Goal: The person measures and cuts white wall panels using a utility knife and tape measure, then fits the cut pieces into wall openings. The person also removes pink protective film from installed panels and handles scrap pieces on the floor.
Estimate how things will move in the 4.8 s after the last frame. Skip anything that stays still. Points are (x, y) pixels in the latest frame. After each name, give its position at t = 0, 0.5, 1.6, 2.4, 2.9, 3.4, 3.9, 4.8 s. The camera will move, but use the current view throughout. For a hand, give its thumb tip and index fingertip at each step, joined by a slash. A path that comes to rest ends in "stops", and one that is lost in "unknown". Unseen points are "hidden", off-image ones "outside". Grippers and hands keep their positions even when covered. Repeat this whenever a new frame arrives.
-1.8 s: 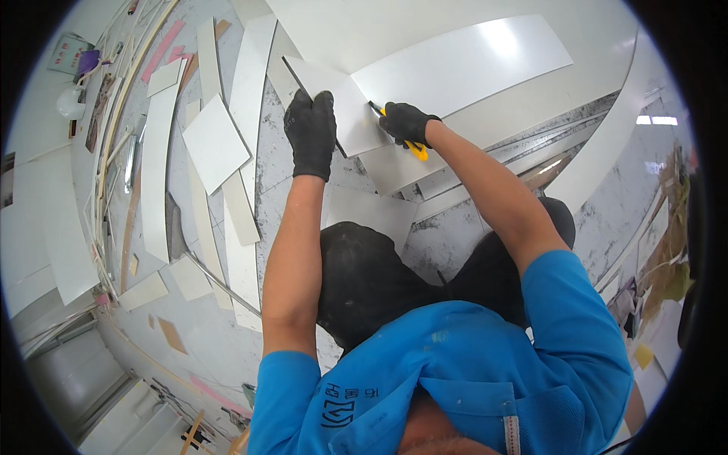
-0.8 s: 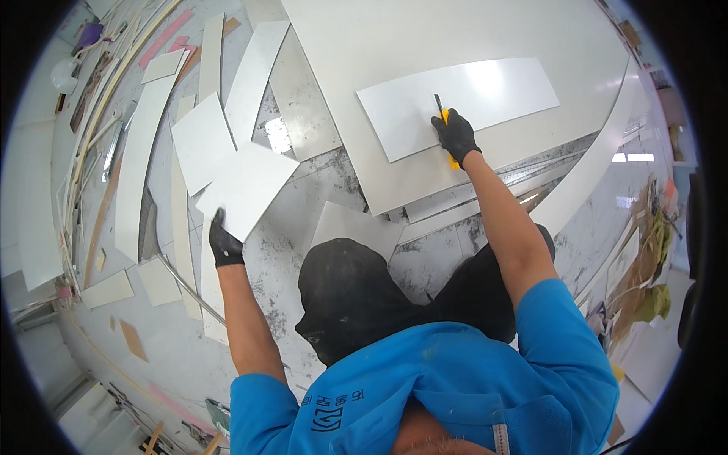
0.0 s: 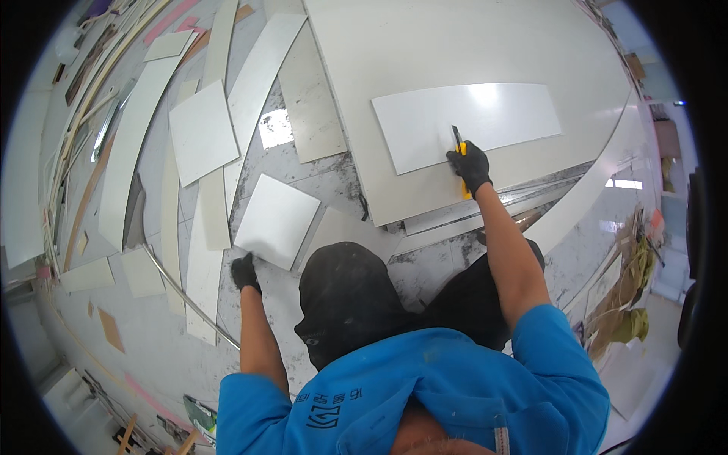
small square white panel: (276, 221) (276, 221) (277, 213) (240, 160) (371, 326) (374, 370) (381, 334) (650, 274)
yellow utility knife: (463, 163) (449, 175) (545, 222) (482, 240) (456, 242) (400, 249) (442, 222) (442, 222)
left hand: (245, 245)/(237, 245) (397, 129)/(387, 102) (266, 236)/(236, 216) (230, 217)/(215, 204) (378, 331)/(366, 288) (381, 373)/(377, 332) (350, 351)/(368, 333) (574, 220)/(566, 206)
right hand: (449, 153)/(458, 156) (441, 158)/(444, 163) (538, 209)/(536, 209) (480, 229)/(475, 232) (453, 238)/(446, 240) (393, 250)/(385, 256) (464, 301)/(460, 302) (508, 438)/(501, 437)

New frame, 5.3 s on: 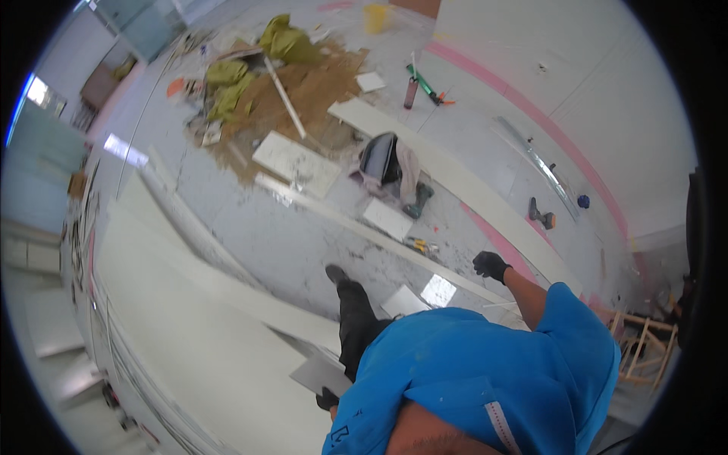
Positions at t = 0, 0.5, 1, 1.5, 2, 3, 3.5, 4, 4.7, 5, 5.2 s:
small square white panel: (320, 373) (224, 200) (301, 51) outside (374, 1) (419, 59) (424, 61) (424, 60) (423, 60) (423, 60) hidden
left hand: (321, 383)/(319, 383) (215, 226)/(214, 224) (276, 67)/(281, 67) (327, 18)/(331, 19) (354, 14)/(357, 18) (351, 26)/(356, 26) (354, 21)/(358, 23) (354, 22)/(358, 23) (355, 23)/(359, 24) (354, 29)/(356, 30) (356, 32)/(358, 34)
right hand: (473, 260)/(473, 264) (424, 230)/(426, 237) (366, 59)/(359, 68) (358, 4)/(358, 11) (379, 5)/(385, 9) (411, 71)/(411, 76) (416, 74)/(416, 77) (417, 72)/(417, 76) (411, 74)/(411, 76) (392, 65)/(391, 69) (374, 54)/(376, 58)

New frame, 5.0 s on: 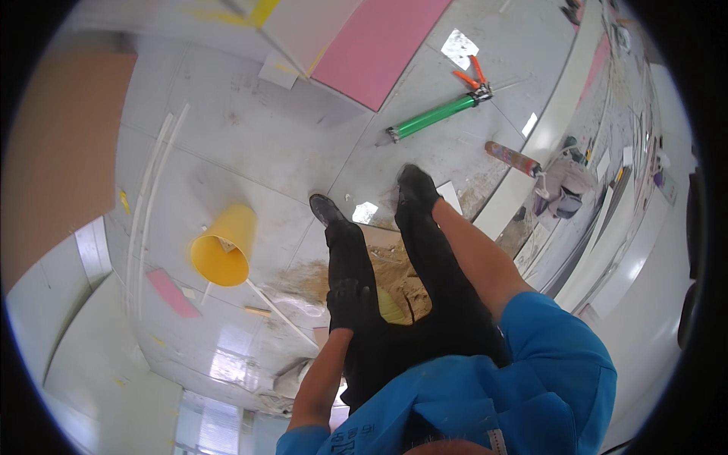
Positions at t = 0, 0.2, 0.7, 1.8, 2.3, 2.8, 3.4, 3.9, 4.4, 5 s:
long white wall panel strip: (548, 129) (548, 129) (548, 129) (548, 129) (548, 129) (548, 129) (516, 176) (543, 184) (584, 180) (596, 163)
left hand: (365, 291)/(355, 282) (367, 281)/(355, 272) (307, 230)/(297, 228) (540, 200)/(531, 195) (498, 278)/(482, 258) (482, 286)/(480, 266) (491, 277)/(489, 261) (476, 275)/(470, 261) (507, 286)/(496, 261) (512, 255)/(504, 245)
right hand: (402, 177)/(402, 174) (447, 236)/(448, 230) (446, 330)/(447, 325) (515, 319)/(510, 317) (539, 280)/(534, 279) (482, 205)/(485, 205) (501, 203)/(499, 202) (521, 214)/(524, 211) (544, 217)/(544, 216) (558, 213)/(553, 212)

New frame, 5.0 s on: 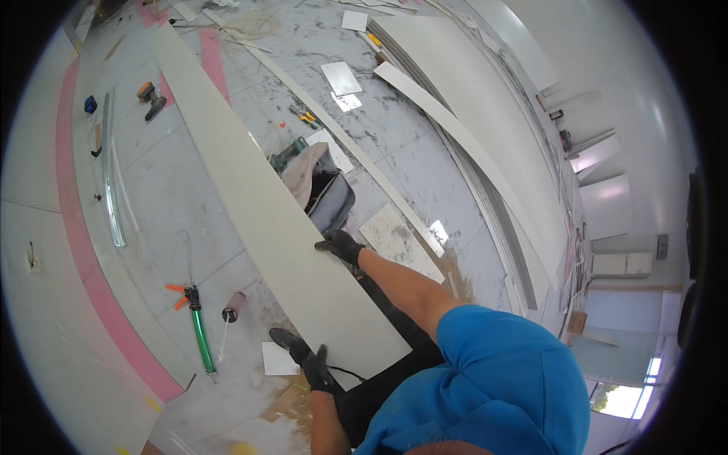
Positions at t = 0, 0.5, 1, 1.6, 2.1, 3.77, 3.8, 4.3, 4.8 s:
long white wall panel strip: (253, 188) (131, 292) (147, 368) hidden hidden hidden hidden hidden hidden
left hand: (320, 346)/(315, 341) (263, 366)/(263, 368) (303, 350)/(253, 341) (221, 381)/(202, 369) outside unknown
right hand: (316, 248)/(322, 244) (276, 262)/(275, 266) (259, 315)/(256, 315) (206, 288)/(208, 298) (151, 166)/(149, 175) (139, 136)/(138, 141) (137, 137)/(136, 140) (96, 113)/(93, 130) (76, 119)/(81, 137)

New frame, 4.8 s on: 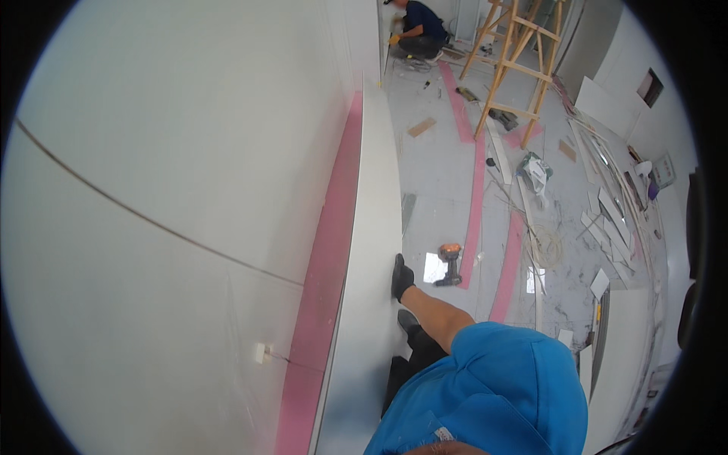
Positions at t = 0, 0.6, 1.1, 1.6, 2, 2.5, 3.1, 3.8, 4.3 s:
long white wall panel strip: (370, 284) (364, 320) (366, 371) (345, 342) (364, 113) stops
left hand: outside outside (331, 427)/(332, 434) (312, 402)/(315, 411) (354, 403)/(350, 402) (348, 373)/(350, 373) (360, 266)/(362, 267) (378, 143)/(378, 147) (406, 145)/(406, 151)
right hand: (399, 256)/(389, 273) (399, 296)/(395, 304) (399, 293)/(395, 298) (470, 318)/(470, 316) (473, 313)/(472, 312) (487, 311)/(488, 315) (490, 233)/(487, 238) (499, 199)/(498, 203) (490, 112)/(489, 116)

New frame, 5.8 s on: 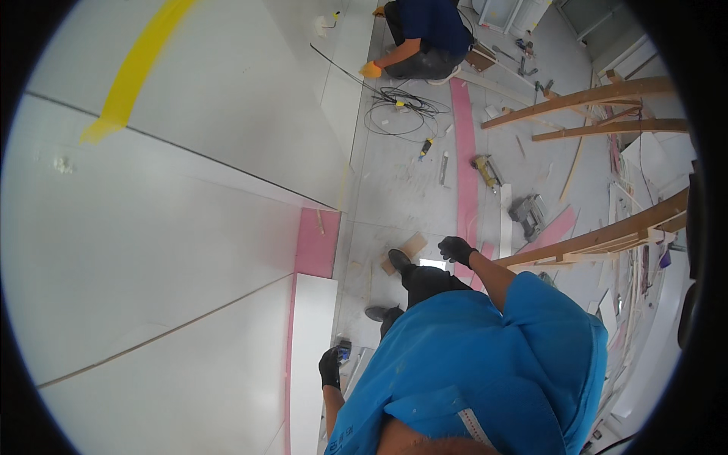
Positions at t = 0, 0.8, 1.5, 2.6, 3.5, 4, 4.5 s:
left hand: (335, 349)/(336, 347) (328, 334)/(328, 332) (331, 341)/(332, 338) (339, 338)/(341, 336) (340, 341)/(340, 336) (337, 342)/(338, 339) (335, 342)/(335, 340)
right hand: (439, 244)/(441, 250) (428, 227)/(430, 232) (427, 229)/(429, 234) (426, 221)/(427, 227) (422, 221)/(424, 225) (424, 222)/(426, 229) (423, 226)/(425, 231)

